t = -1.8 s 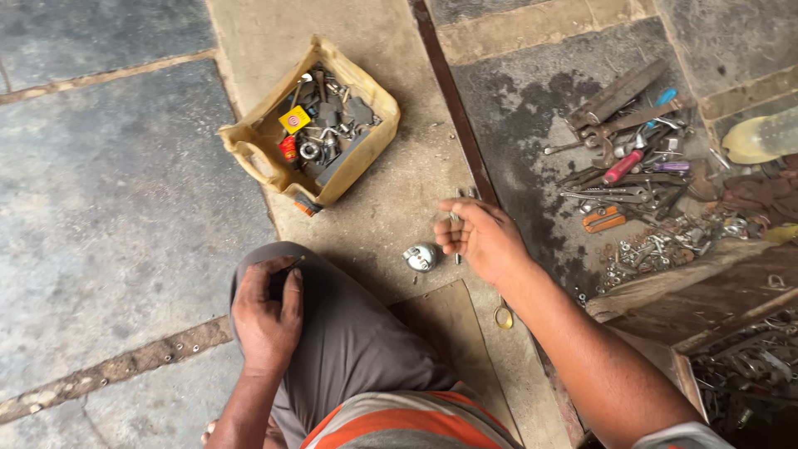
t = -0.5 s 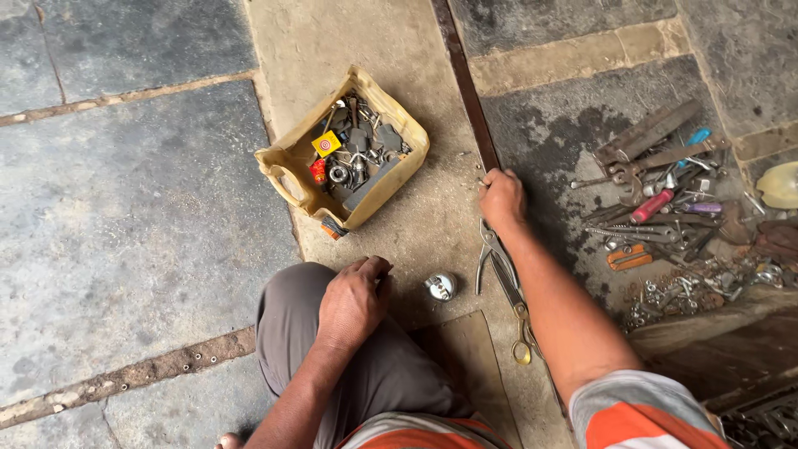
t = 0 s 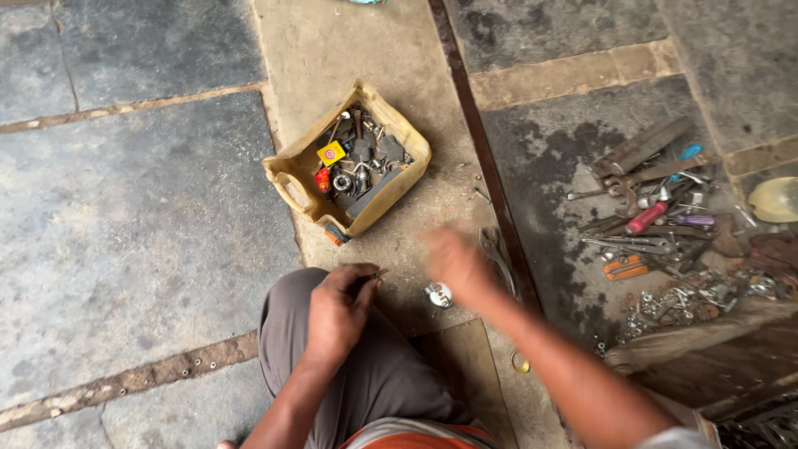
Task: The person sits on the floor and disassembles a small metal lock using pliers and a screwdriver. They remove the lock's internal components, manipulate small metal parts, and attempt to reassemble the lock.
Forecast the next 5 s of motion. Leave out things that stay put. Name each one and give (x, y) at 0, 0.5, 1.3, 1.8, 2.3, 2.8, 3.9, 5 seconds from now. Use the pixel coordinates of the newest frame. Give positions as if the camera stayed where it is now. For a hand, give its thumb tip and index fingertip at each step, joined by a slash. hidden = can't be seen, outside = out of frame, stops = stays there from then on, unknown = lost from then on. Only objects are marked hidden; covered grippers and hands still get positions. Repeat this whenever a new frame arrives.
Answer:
left hand: (376, 282)/(374, 268) (316, 363)/(317, 357) (312, 397)/(311, 404) (311, 399)/(306, 402) (301, 401)/(293, 399) (301, 400)/(295, 402) (300, 400)/(296, 402) (289, 402)/(283, 402)
right hand: (429, 255)/(431, 237) (327, 377)/(312, 361) (315, 398)/(321, 391) (313, 399)/(315, 394) (309, 407)/(301, 392) (305, 409)/(300, 398) (304, 406)/(311, 402) (295, 407)/(294, 400)

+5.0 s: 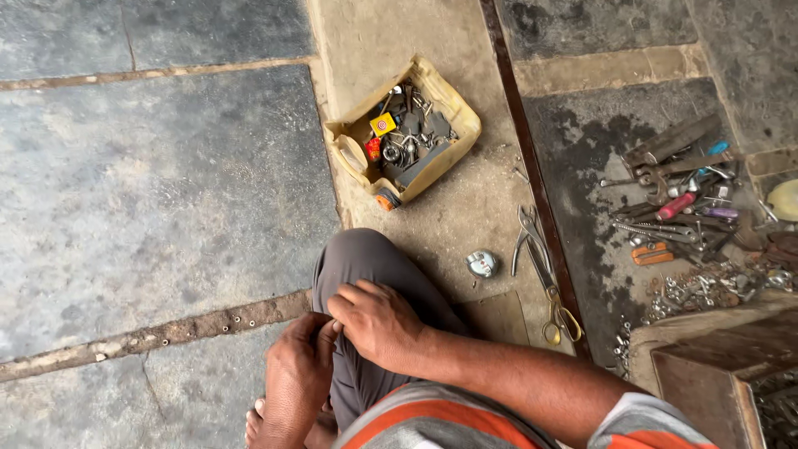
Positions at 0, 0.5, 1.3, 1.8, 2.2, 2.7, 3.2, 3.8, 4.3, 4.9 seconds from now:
metal slip-joint pliers: (529, 237) (529, 237) (529, 237) (529, 237) (529, 237) (529, 237) (529, 237) (529, 237) (524, 221) (478, 188)
small brass lock pin: hidden hidden (338, 326) (351, 321) (361, 318) (353, 318) (361, 314) (348, 327) (348, 322) (347, 299)
left hand: (337, 325)/(329, 327) (338, 326)/(330, 326) (340, 325)/(332, 329) (344, 323)/(339, 325) (353, 321)/(345, 325) (350, 323)/(344, 325) (353, 328)/(348, 324) (345, 334)/(343, 322) (344, 329)/(342, 325) (347, 314)/(343, 305)
right hand: (344, 326)/(345, 319) (347, 322)/(343, 314) (347, 326)/(349, 317) (352, 321)/(357, 311) (367, 319)/(368, 307) (361, 317)/(366, 309) (365, 328)/(365, 304) (359, 334)/(354, 326) (511, 228)/(537, 219) (474, 221)/(471, 212)

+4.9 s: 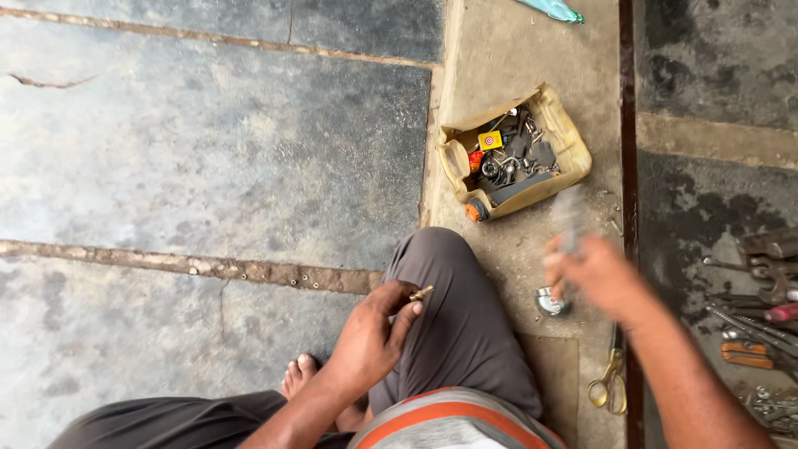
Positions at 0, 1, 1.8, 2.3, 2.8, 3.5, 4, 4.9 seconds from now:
metal slip-joint pliers: (569, 231) (461, 297) (461, 306) (463, 307) (462, 312) (467, 304) (469, 303) (472, 331)
small brass lock pin: (420, 293) (421, 293) (426, 308) (430, 312) (436, 320) (434, 310) (435, 311) (416, 331)
left hand: (417, 307)/(414, 298) (413, 307)/(411, 291) (410, 297)/(410, 335) (429, 325)/(417, 312) (425, 300)/(424, 350) (430, 317)/(417, 323) (426, 310)/(420, 322) (402, 301)/(403, 301)
right hand: (554, 262)/(553, 252) (490, 307)/(453, 263) (477, 308)/(488, 286) (482, 311)/(489, 293) (477, 297)/(494, 291) (488, 302)/(494, 285) (489, 301)/(494, 286) (490, 325)/(499, 320)

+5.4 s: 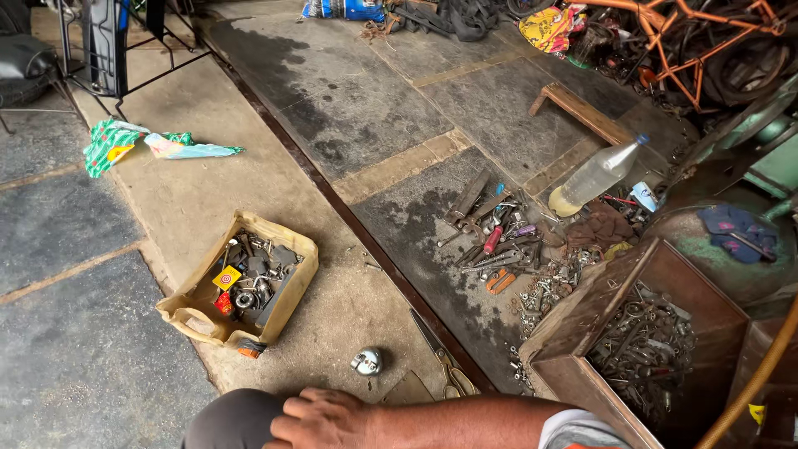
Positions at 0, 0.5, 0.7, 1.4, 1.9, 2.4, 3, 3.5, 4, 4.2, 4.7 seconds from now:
metal slip-joint pliers: outside outside outside (334, 307) (295, 345) stops
right hand: outside/(279, 445) outside/(271, 448) outside/(286, 430) (337, 316)/(326, 289) outside outside outside outside outside outside outside/(175, 438)

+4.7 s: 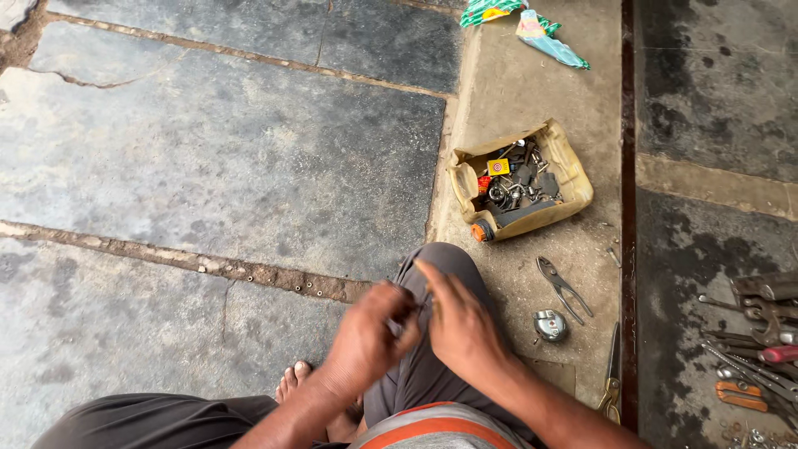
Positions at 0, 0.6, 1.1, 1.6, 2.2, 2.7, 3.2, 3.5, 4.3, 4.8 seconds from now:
small brass lock pin: (401, 300) (416, 300) (420, 307) (419, 305) (418, 305) (417, 305) (416, 306) (423, 305) (400, 313) (387, 317)
left hand: (413, 319)/(410, 309) (416, 313)/(410, 298) (420, 328)/(418, 301) (413, 319)/(408, 303) (420, 324)/(415, 305) (415, 317)/(407, 298) (414, 318)/(415, 304) (421, 316)/(421, 301) (424, 297)/(424, 295) (378, 323)/(374, 313)
right hand: (432, 312)/(420, 264) (436, 305)/(417, 293) (433, 293)/(411, 294) (433, 308)/(412, 295) (433, 298)/(415, 297) (428, 301)/(425, 308) (426, 303)/(430, 312) (432, 304)/(435, 317) unknown

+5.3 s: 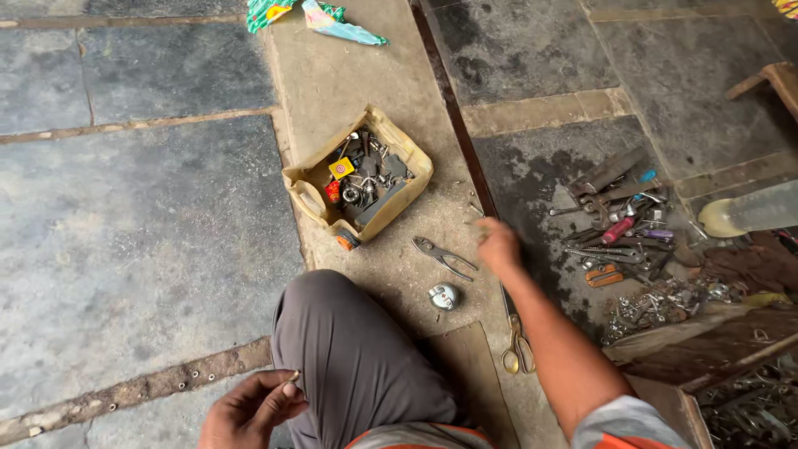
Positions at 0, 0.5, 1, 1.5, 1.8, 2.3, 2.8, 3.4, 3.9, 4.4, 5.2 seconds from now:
small brass lock pin: (294, 377) (322, 364) (312, 362) (305, 361) (305, 360) (307, 360) (310, 368) (311, 371) (308, 376) (265, 358) (265, 353)
left hand: (287, 380)/(294, 379) (311, 373)/(318, 373) (299, 366)/(309, 367) (288, 371)/(307, 372) (299, 372)/(302, 370) (295, 377)/(293, 375) (296, 375)/(305, 384) (304, 380)/(299, 382) (305, 379)/(300, 386) (268, 372)/(254, 351) (291, 364)/(265, 344)
right hand: (481, 237)/(477, 226) (396, 281)/(388, 279) (322, 347)/(316, 340) (321, 355)/(313, 350) (321, 353)/(316, 344) (326, 356)/(317, 347) (325, 367)/(319, 359) (307, 347)/(293, 340) (303, 359)/(285, 339) (321, 320)/(261, 319) (337, 288)/(293, 292)

